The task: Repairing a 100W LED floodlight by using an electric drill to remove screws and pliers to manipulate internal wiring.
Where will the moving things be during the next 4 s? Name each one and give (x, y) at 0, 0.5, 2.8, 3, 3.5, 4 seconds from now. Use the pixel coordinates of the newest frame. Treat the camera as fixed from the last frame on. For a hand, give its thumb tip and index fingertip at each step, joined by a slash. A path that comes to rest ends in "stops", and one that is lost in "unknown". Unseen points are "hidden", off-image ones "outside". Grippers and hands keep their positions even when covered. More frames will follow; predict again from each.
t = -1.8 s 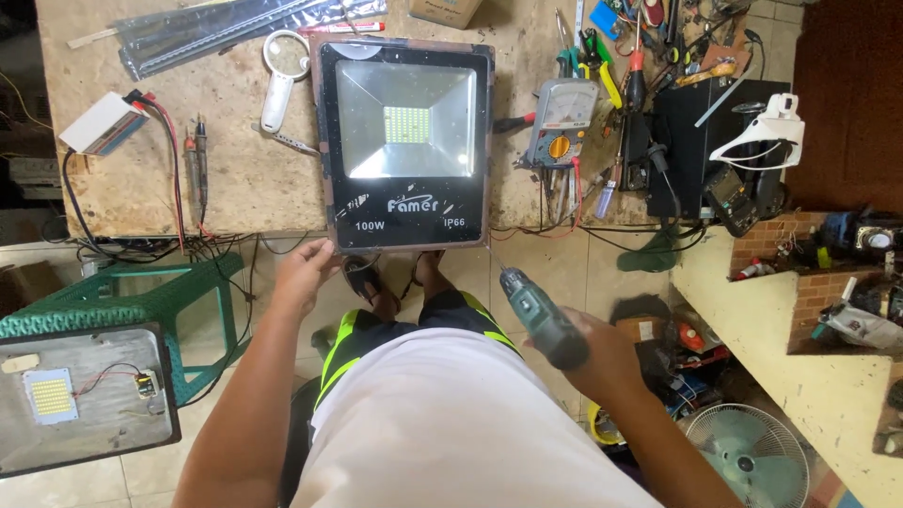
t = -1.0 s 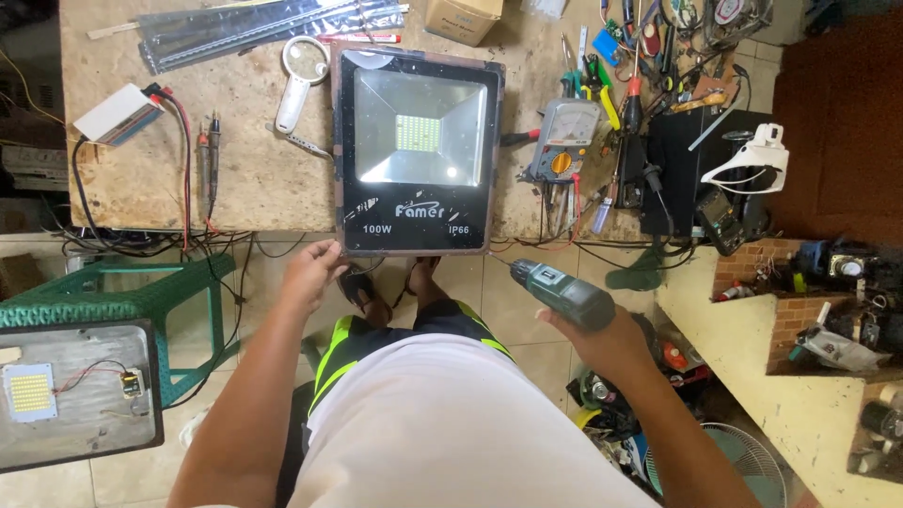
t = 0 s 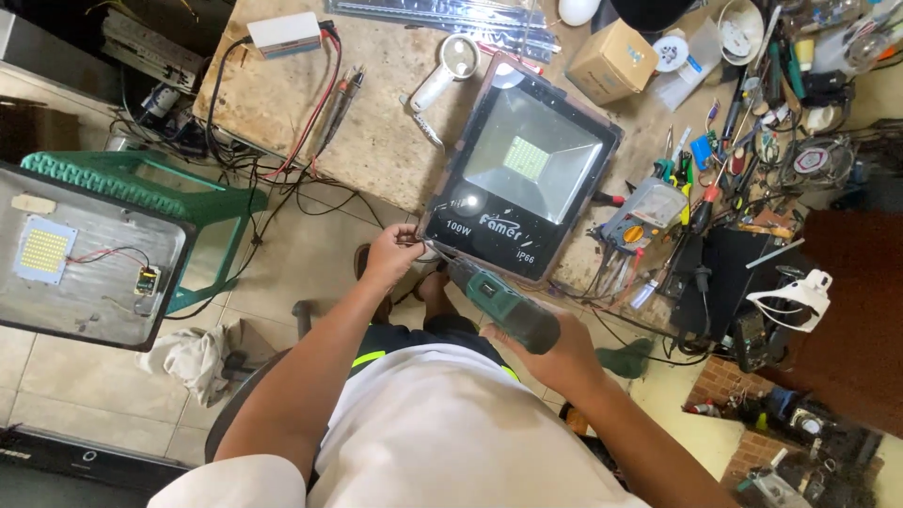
green cordless drill: (504, 306) (496, 301) (753, 116) (747, 118) (771, 111) (774, 118)
left hand: (427, 248)/(417, 232) (425, 245)/(416, 229) (356, 345)/(326, 327) (392, 332)/(371, 329) (395, 319)/(383, 307) (347, 301)/(331, 295)
right hand: (489, 328)/(508, 319) (483, 324)/(506, 308) (737, 151)/(761, 118) (732, 150)/(756, 117) (756, 136)/(782, 122) (564, 270)/(567, 257)

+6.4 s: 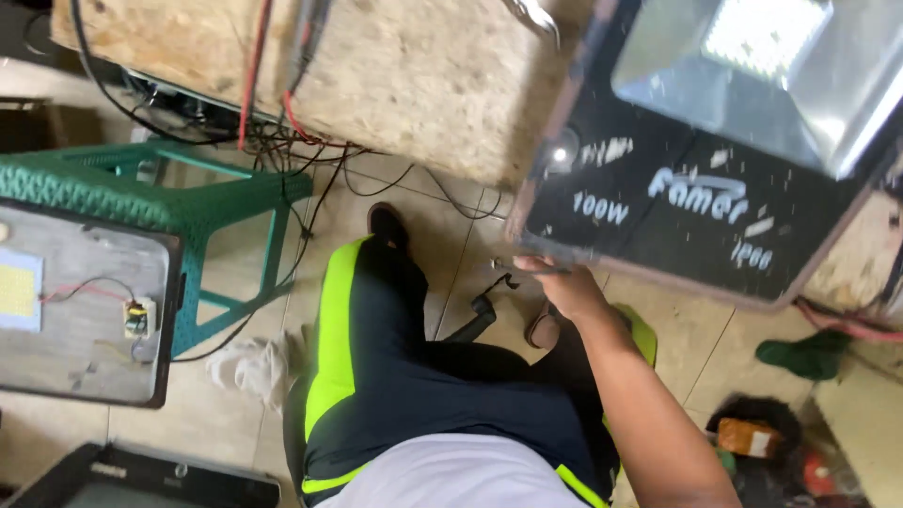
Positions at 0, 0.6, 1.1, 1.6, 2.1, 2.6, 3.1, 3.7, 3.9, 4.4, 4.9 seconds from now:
black 100W LED floodlight: (734, 99) (734, 99) (734, 99) (734, 99) (737, 101) (808, 115) outside outside outside outside outside
right hand: (515, 266)/(535, 264) (504, 310)/(500, 301) (529, 333)/(521, 328) (634, 323)/(666, 317) (693, 288)/(692, 298) (841, 313)/(879, 300) outside unknown

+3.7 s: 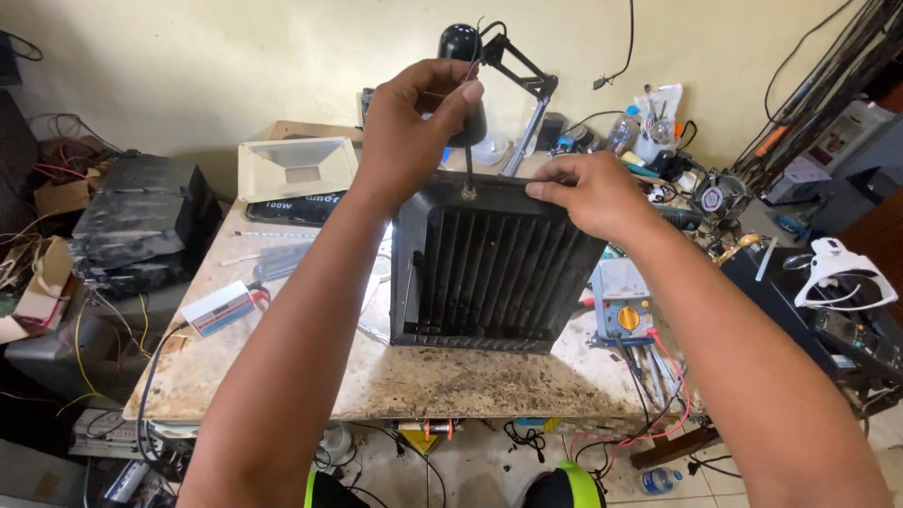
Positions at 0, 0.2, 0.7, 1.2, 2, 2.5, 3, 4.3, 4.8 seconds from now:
left hand: (477, 88)/(476, 76) (453, 94)/(457, 80) (456, 139)/(434, 83) (461, 145)/(456, 152) (424, 156)/(426, 130) (422, 156)/(424, 133) (426, 157)/(426, 134) (455, 149)/(454, 145) (469, 139)/(465, 147)
right hand: (530, 189)/(532, 187) (525, 182)/(528, 179) (524, 178)/(525, 173) (493, 176)/(492, 159) (467, 185)/(468, 177) (477, 185)/(470, 172) (472, 184)/(484, 177) (481, 178)/(476, 172) (470, 182)/(476, 180)

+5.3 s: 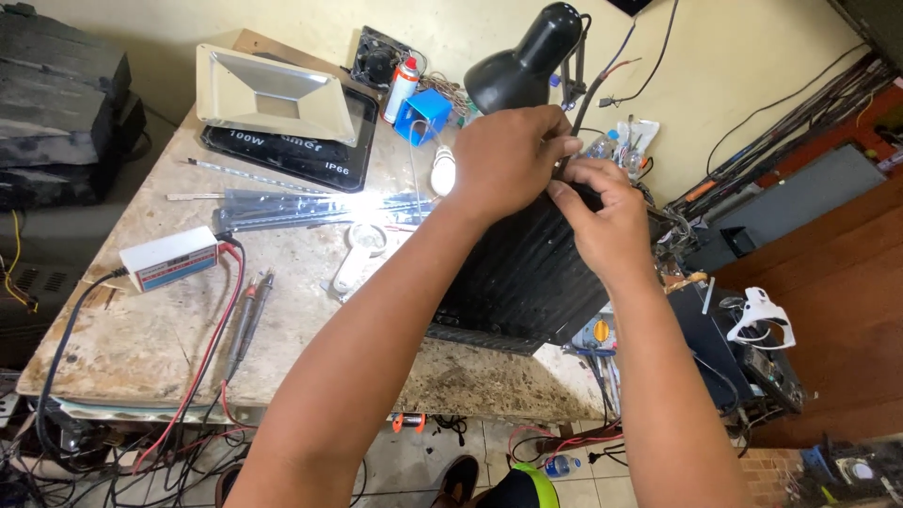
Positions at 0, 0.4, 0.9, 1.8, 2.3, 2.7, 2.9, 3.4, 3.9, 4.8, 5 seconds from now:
black 100W LED floodlight: (525, 268) (525, 269) (522, 269) (528, 278) stops
left hand: (569, 145)/(559, 143) (572, 146)/(560, 145) (571, 146)/(561, 147) (581, 159)/(573, 154) (581, 160)/(574, 157) (584, 153)/(580, 157) (579, 154)/(582, 157) (585, 174)/(586, 164) (585, 170)/(588, 163) (591, 179)/(595, 167) (583, 174)/(575, 174)
right hand: (553, 184)/(560, 180) (557, 184)/(561, 177) (550, 185)/(557, 181) (557, 199)/(562, 192) (556, 196)/(562, 193) (566, 191)/(568, 191) (567, 192)/(569, 194) (550, 220)/(573, 208) (559, 210)/(572, 202) (558, 207)/(570, 203) (557, 212)/(562, 210)

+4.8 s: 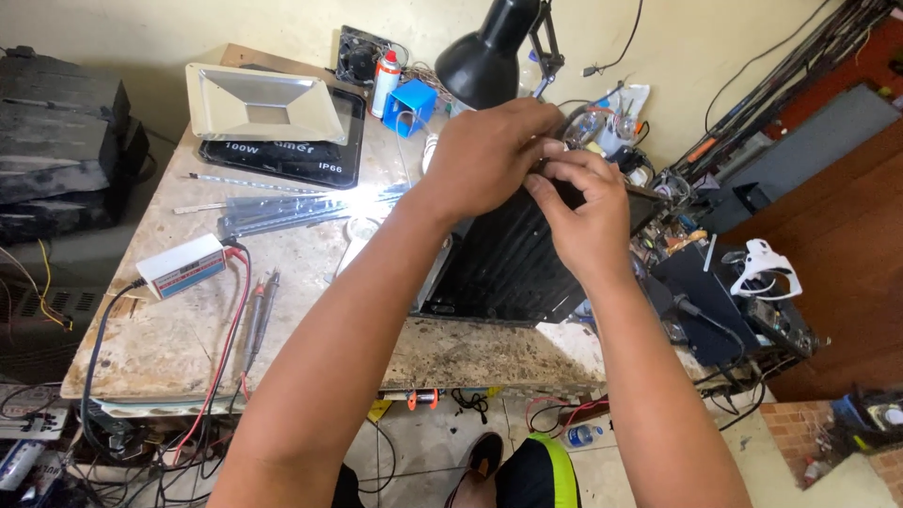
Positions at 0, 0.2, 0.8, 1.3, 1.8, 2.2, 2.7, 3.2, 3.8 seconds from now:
black 100W LED floodlight: (508, 251) (507, 252) (503, 252) (507, 250) (512, 243) (510, 260) (586, 266) (562, 365) (465, 351)
left hand: (556, 145)/(559, 133) (547, 141)/(540, 141) (550, 145)/(536, 150) (534, 163)/(522, 156) (497, 265)/(419, 222) (448, 323)/(370, 307) (490, 305)/(442, 273) (541, 264)/(474, 243) (527, 287)/(473, 248)
right hand: (531, 176)/(543, 171) (530, 180)/(536, 178) (533, 186)/(541, 183) (534, 180)/(538, 173) (535, 196)/(545, 188) (538, 229)/(547, 207) (683, 244)/(699, 237) (662, 376)/(665, 385) (558, 428)/(539, 425)

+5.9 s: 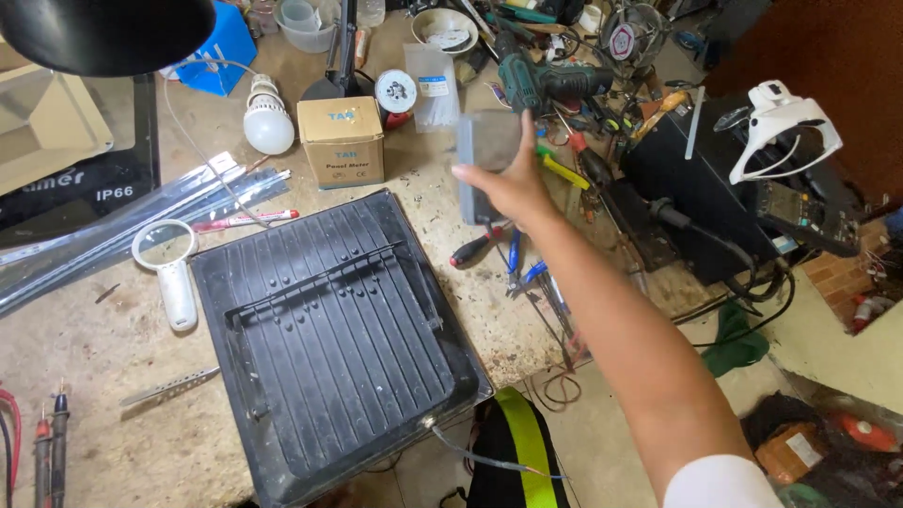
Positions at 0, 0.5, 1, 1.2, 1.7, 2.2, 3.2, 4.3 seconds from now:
black 100W LED floodlight: (339, 346) (331, 331) (340, 338) (335, 346) (325, 350) (320, 367) (334, 357) (355, 358)
gray analog multimeter with orange dial: (488, 167) (470, 204) (470, 204) (470, 204) hidden hidden hidden hidden
green-handled long-nose pliers: hidden hidden hidden hidden (596, 329) (469, 482) (460, 472) (479, 476)

